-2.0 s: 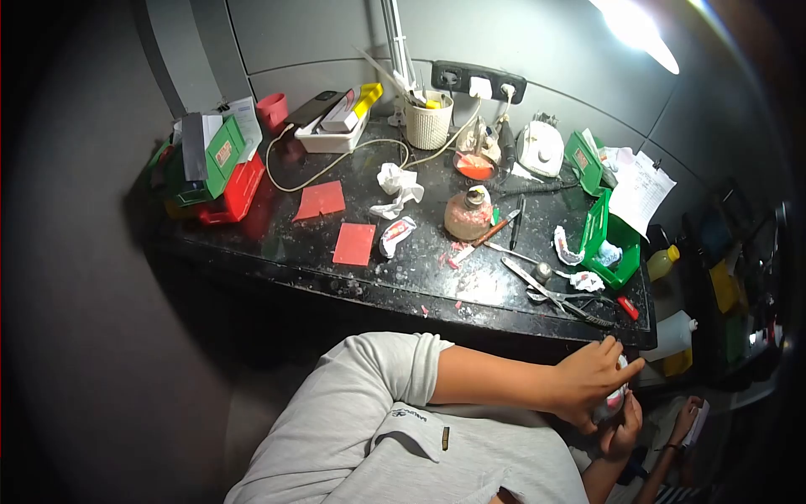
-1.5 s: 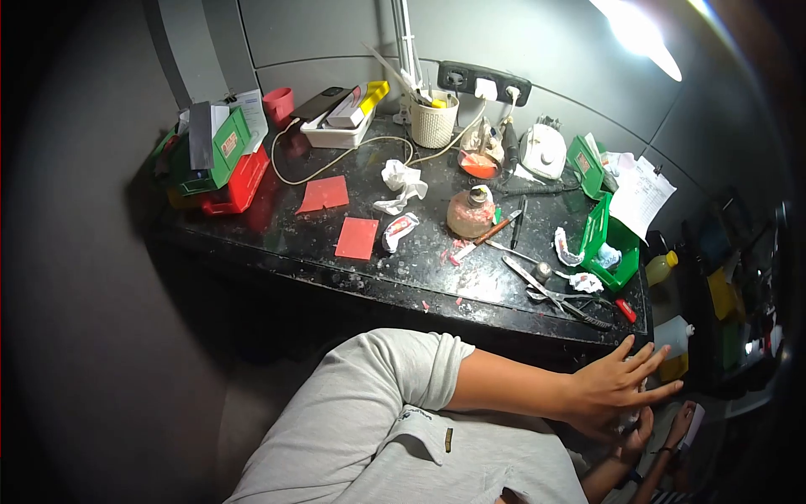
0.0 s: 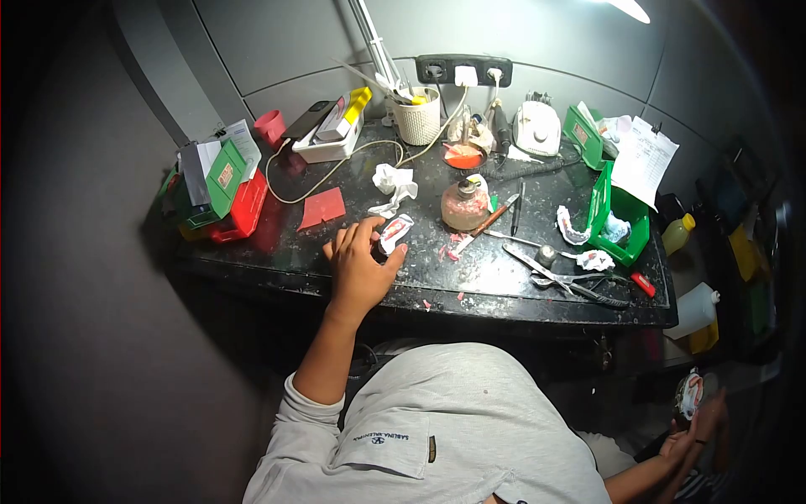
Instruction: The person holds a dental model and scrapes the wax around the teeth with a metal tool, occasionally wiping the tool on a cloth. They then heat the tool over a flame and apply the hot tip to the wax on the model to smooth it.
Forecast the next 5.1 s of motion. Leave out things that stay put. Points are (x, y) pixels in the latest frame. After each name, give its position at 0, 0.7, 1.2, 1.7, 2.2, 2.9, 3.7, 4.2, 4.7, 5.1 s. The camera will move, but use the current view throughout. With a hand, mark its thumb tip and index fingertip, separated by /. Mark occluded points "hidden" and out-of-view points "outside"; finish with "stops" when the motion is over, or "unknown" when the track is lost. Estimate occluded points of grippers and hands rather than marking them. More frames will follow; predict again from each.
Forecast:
white dental model with pink wax rim: (394, 233) (397, 236) (397, 241) (399, 244) (401, 207) (395, 221) (422, 231) (394, 177) (389, 166) (385, 166)
left hand: (401, 247)/(383, 221) (384, 233)/(375, 230) (379, 233)/(376, 228) (386, 230)/(380, 225) (377, 178)/(386, 179) (368, 193)/(376, 182) (405, 234)/(417, 222) (391, 189)/(394, 182) (388, 179)/(388, 172) (382, 176)/(380, 166)
right hand: (697, 416)/(694, 407) (695, 412)/(685, 404) (700, 412)/(687, 411) (655, 359)/(660, 338) (468, 222)/(492, 200) (462, 225)/(485, 227) (467, 237)/(468, 238) (464, 235)/(471, 229) (468, 236)/(481, 212) (466, 246)/(478, 221)

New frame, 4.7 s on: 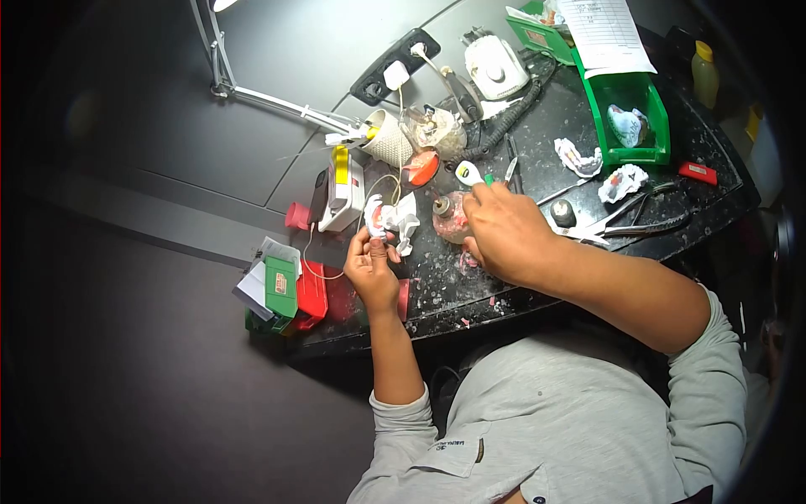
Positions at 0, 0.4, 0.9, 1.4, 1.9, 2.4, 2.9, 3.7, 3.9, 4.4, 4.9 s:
white dental model with pink wax rim: (375, 215) (371, 218) (374, 221) (393, 217) (398, 222) (354, 249) (368, 226) (392, 213) (395, 215) (370, 248) (373, 264)
wax-stained glass spirit lamp: (452, 217) (451, 220) (436, 241) stops
left hand: (377, 230)/(378, 220) (368, 233)/(367, 221) (371, 236)/(365, 222) (383, 230)/(379, 213) (384, 244)/(381, 225) (364, 259)/(360, 247) (384, 237)/(368, 229) (395, 225)/(385, 213) (396, 226)/(388, 214) (380, 260)/(372, 248) (372, 277)/(381, 270)
right hand: (470, 239)/(472, 207) (473, 250)/(475, 216) (465, 269)/(466, 242) (470, 257)/(471, 234) (470, 257)/(477, 239) (470, 256)/(479, 238) (470, 253)/(482, 239) (471, 256)/(479, 239) (471, 255)/(479, 239) (471, 251)/(482, 239) (471, 247)/(481, 232)

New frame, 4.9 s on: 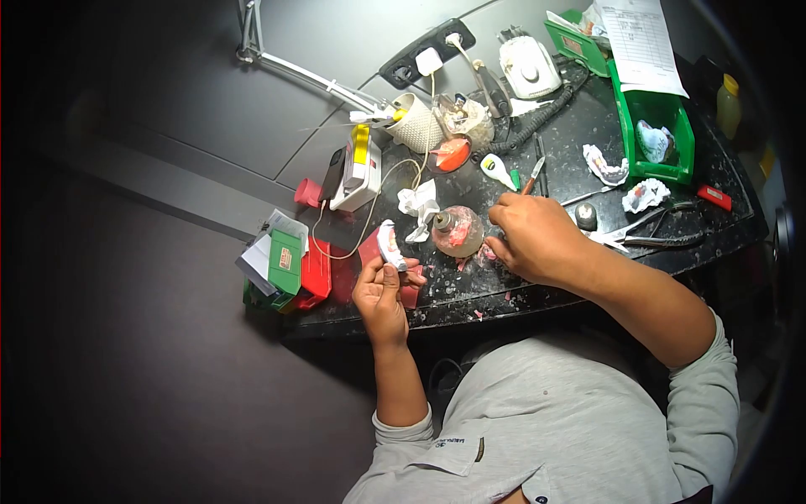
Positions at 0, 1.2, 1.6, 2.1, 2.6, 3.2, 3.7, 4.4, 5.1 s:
white dental model with pink wax rim: (390, 246) (408, 251) stops
left hand: (388, 259)/(397, 253) (380, 429)/(366, 377) (321, 168)/(317, 169) (346, 159)/(326, 156) (348, 158)/(326, 156) (335, 148)/(307, 149) (405, 370)/(400, 366) (492, 388)/(491, 389) (479, 416)/(477, 417)
right hand: (494, 239)/(504, 226) (593, 244)/(582, 177) (625, 209)/(609, 166) (639, 197)/(626, 153) (633, 208)/(622, 164) (618, 230)/(618, 196) (646, 286)/(642, 284) (724, 230)/(723, 228) (747, 239)/(717, 219)

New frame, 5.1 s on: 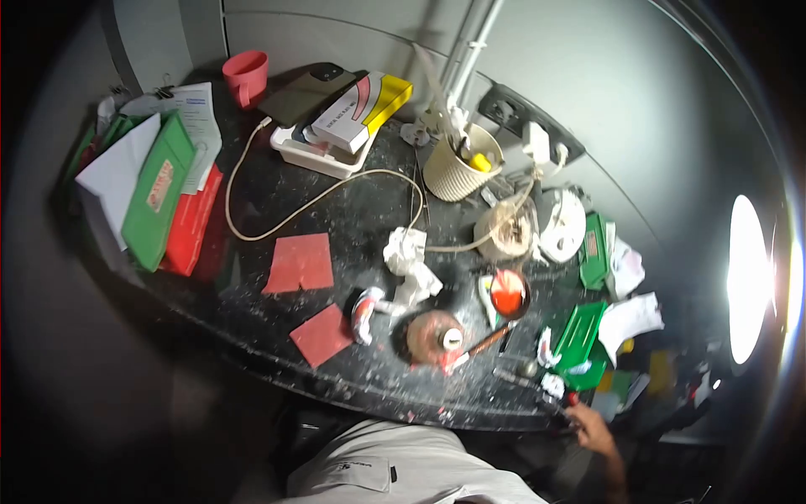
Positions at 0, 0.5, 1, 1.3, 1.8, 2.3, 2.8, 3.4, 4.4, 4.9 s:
white dental model with pink wax rim: (365, 315) (365, 315) (365, 315) (365, 315) (365, 315) (369, 314) (358, 273) (352, 254) (369, 304) (408, 315)
slim black pen-like tool: (524, 324) (524, 324) (524, 324) (524, 324) (524, 324) (524, 324) (524, 324) (524, 324) (536, 335) (604, 324)
left hand: (271, 413)/(266, 411) (249, 396)/(243, 392) (219, 379)/(230, 375) (267, 369)/(277, 361) (383, 272)/(374, 259) (364, 348)/(384, 287) (371, 299)/(382, 249) (367, 269)/(374, 219) (397, 321)/(389, 277) (419, 344)/(426, 298)
right hand: (576, 427)/(568, 409) (473, 461)/(472, 459) (557, 461)/(557, 438) (536, 440)/(532, 424) (528, 364)/(528, 357) (512, 345)/(517, 340) (508, 347)/(512, 342) (499, 349)/(502, 343) (528, 344)/(531, 334) (585, 336)/(601, 319)

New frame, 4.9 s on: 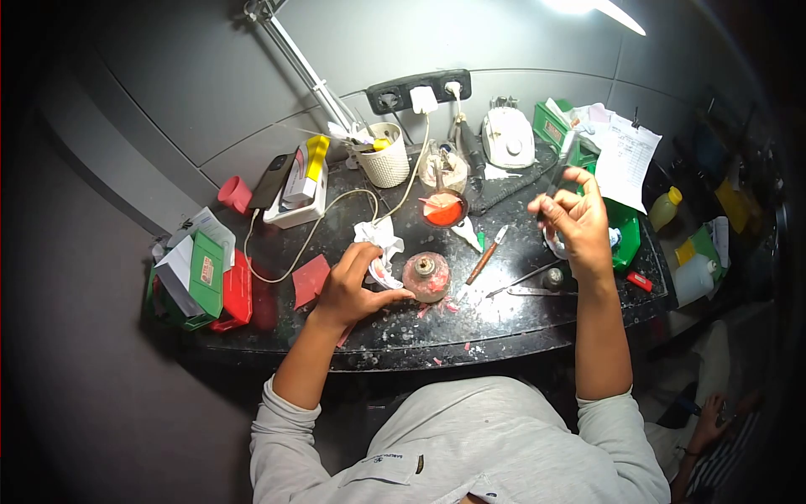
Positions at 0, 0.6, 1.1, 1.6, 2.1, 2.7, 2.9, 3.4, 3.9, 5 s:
white dental model with pink wax rim: (382, 272) (405, 261) (358, 248) (357, 247) (373, 257) (373, 263) (373, 265) (371, 256) stops
slim black pen-like tool: (558, 173) (526, 177) (554, 169) (539, 185) (383, 114) hidden hidden hidden hidden hidden
small white glue bottle: (466, 232) (466, 232) (466, 232) (466, 232) (466, 232) (466, 232) (466, 232) (466, 232) (467, 233) (517, 212)
left hand: (408, 293)/(382, 251) (427, 276)/(404, 234) (385, 255)/(358, 221) (382, 253)/(350, 221) (397, 270)/(369, 231) (398, 278)/(370, 235) (398, 278)/(370, 237) (396, 270)/(367, 237) stops
right hand: (542, 195)/(557, 172) (518, 195)/(542, 206) (548, 175)/(544, 186) (557, 140)/(546, 175) (382, 107)/(410, 112) (484, 136)/(497, 135) (498, 243)/(500, 220) (474, 270)/(479, 262) (479, 254)/(493, 241) (523, 201)/(526, 192)

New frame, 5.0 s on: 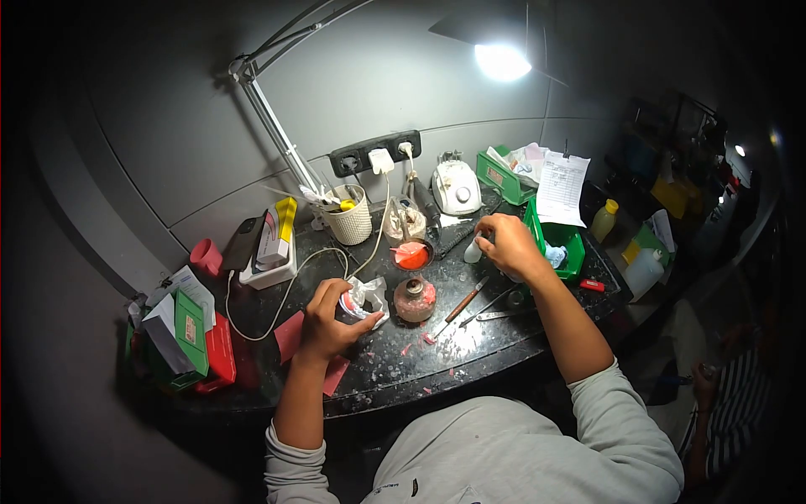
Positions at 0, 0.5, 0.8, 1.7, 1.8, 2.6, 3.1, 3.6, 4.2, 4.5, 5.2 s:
white dental model with pink wax rim: (353, 305) (354, 304) (354, 304) (352, 305) (353, 306) (353, 298) (351, 297) (358, 330) (388, 336) stops
wooden-handled wax knife: (458, 309) (458, 309) (458, 309) (458, 309) (458, 309) (451, 318) (472, 300) (467, 289) stops
left hand: (377, 313)/(350, 284) (378, 313)/(351, 284) (378, 313)/(351, 284) (377, 314)/(351, 286) (377, 314)/(351, 286) (374, 309)/(351, 275) (373, 309)/(350, 272) (379, 330)/(370, 296) (410, 354)/(413, 310) (411, 358)/(412, 312) (418, 356)/(419, 312)
right hand: (477, 239)/(479, 231) (473, 237)/(472, 226) (476, 240)/(472, 231) (478, 245)/(467, 220) (479, 243)/(469, 214) (462, 299)/(468, 294) (476, 277)/(484, 267) (486, 272)/(491, 266) (481, 266)/(488, 273) stops

